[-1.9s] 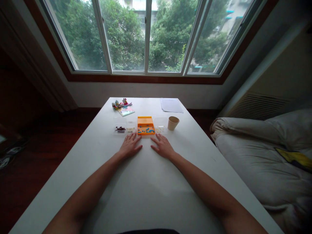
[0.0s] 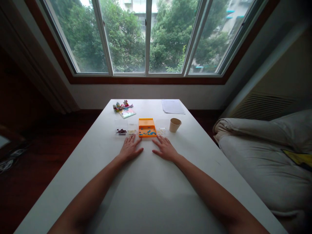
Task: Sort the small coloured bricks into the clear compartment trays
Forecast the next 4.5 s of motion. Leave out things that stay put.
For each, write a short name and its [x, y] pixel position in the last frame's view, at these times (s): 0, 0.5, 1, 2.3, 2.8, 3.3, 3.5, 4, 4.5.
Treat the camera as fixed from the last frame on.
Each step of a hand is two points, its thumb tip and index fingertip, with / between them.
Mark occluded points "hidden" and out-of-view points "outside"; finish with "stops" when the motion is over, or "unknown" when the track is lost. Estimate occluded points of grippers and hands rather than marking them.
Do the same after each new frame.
brown paper cup: [175, 125] [175, 125] [175, 125] [171, 125] [150, 137] [147, 143] [146, 142] [144, 140] [143, 140]
left hand: [143, 149]/[141, 139] [142, 148]/[141, 138] [139, 143]/[138, 145] [138, 144]/[138, 144] [140, 145]/[142, 143] [148, 149]/[147, 137] [146, 147]/[145, 139] [144, 147]/[143, 139] [144, 147]/[142, 138]

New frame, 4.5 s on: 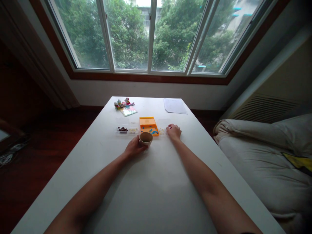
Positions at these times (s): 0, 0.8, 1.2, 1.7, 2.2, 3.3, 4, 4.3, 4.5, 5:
brown paper cup: [146, 139] [150, 140] [151, 139] [151, 139] [151, 139] [152, 138] [152, 138] [153, 137] [153, 137] [155, 139]
clear plastic box: [162, 128] [165, 128] [164, 128] [164, 128] [165, 125] [149, 132] [151, 135] [155, 127] [164, 121] [167, 126]
left hand: [146, 147]/[144, 138] [149, 147]/[148, 140] [142, 141]/[143, 135] [137, 136]/[136, 128] [139, 134]/[139, 130] [151, 142]/[151, 135] [152, 142]/[150, 133] [151, 142]/[150, 133] [149, 143]/[150, 131] [141, 138]/[142, 133]
right hand: [169, 127]/[169, 127] [170, 124]/[169, 125] [170, 125]/[170, 125] [169, 126]/[170, 124] [172, 123]/[170, 124] [156, 126]/[153, 124] [156, 129]/[152, 127] [164, 122]/[160, 120] [169, 119]/[167, 118] [175, 125]/[175, 122]

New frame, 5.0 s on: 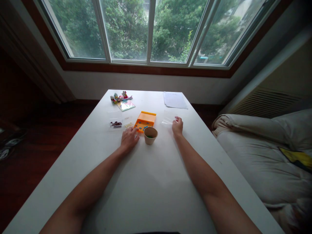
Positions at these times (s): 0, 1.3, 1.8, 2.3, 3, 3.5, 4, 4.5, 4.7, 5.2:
brown paper cup: [151, 135] [151, 135] [151, 135] [154, 140] [150, 138] stops
orange hinged box: [145, 122] [148, 121] [161, 113] [162, 114] [164, 115] [165, 112] [159, 116] [149, 118] [145, 117] [144, 130]
left hand: [138, 135]/[139, 129] [142, 132]/[143, 132] [148, 141]/[149, 130] [154, 148]/[153, 132] [149, 143]/[148, 129] [149, 142]/[147, 127] [151, 142]/[150, 127] [152, 141]/[148, 127] [152, 142]/[148, 126] [150, 141]/[146, 129]
right hand: [175, 121]/[175, 117] [155, 121]/[155, 118] [169, 114]/[169, 113] unknown

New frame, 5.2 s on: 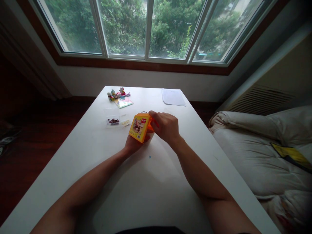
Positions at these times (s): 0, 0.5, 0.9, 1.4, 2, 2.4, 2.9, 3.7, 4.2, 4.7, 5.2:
brown paper cup: [149, 134] [145, 131] [140, 127] [136, 126] stops
orange hinged box: [141, 127] [157, 114] [153, 119] [149, 121] stops
small blue brick: hidden hidden hidden hidden hidden [225, 190] [234, 188] [181, 162] hidden hidden hidden
left hand: [148, 138]/[143, 126] [145, 136]/[144, 124] [139, 133]/[138, 126] [135, 130]/[134, 126] [135, 131]/[134, 123] [149, 145]/[151, 144] [154, 156]/[153, 156] [146, 150]/[148, 151] [140, 123]/[140, 124] [121, 117]/[121, 114] [122, 116]/[122, 117]
right hand: [154, 120]/[150, 114] [169, 110]/[167, 107] [160, 117]/[160, 114] [154, 120]/[154, 118] [160, 116]/[157, 115] [190, 143]/[188, 145] [232, 188]/[233, 190] [182, 162]/[183, 162] [149, 126]/[150, 126] [147, 120]/[145, 120] [145, 125]/[143, 124]

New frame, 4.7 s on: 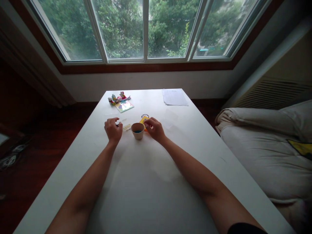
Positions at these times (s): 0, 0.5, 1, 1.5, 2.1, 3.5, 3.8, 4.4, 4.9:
small clear plastic box: [127, 126] [126, 124] [134, 116] [136, 120] [133, 125] [134, 123] [127, 121] [124, 125] [124, 126]
left hand: [121, 123]/[120, 119] [122, 121]/[122, 123] [125, 113]/[125, 115] [128, 121]/[128, 121] [126, 129]/[129, 123] [133, 134]/[133, 126] [125, 129]/[122, 118] [127, 130]/[125, 122] [111, 129]/[109, 127]
right hand: [147, 124]/[145, 125] [145, 129]/[143, 129] [146, 120]/[145, 117] [143, 121]/[143, 115] [141, 129]/[137, 123] [145, 119]/[147, 117] [146, 120]/[145, 118] [152, 124]/[150, 123] [150, 126]/[148, 126]

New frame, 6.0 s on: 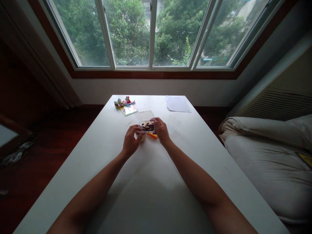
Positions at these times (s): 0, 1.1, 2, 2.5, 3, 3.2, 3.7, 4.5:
clear plastic box: [147, 124] [141, 129] [140, 128] [136, 132] [143, 124] [150, 120] [143, 126] [119, 118]
left hand: [142, 133]/[141, 131] [145, 139]/[145, 130] [146, 140]/[145, 136] [146, 139]/[145, 133] [144, 138]/[144, 135] [141, 138]/[143, 135] [142, 134]/[135, 119] [121, 121]/[117, 116]
right hand: [154, 120]/[150, 122] [146, 126]/[145, 123] [150, 125]/[149, 123] [150, 126]/[146, 123] [156, 120]/[153, 117] [162, 115]/[161, 114] [154, 118]/[154, 119] [179, 111]/[177, 112]

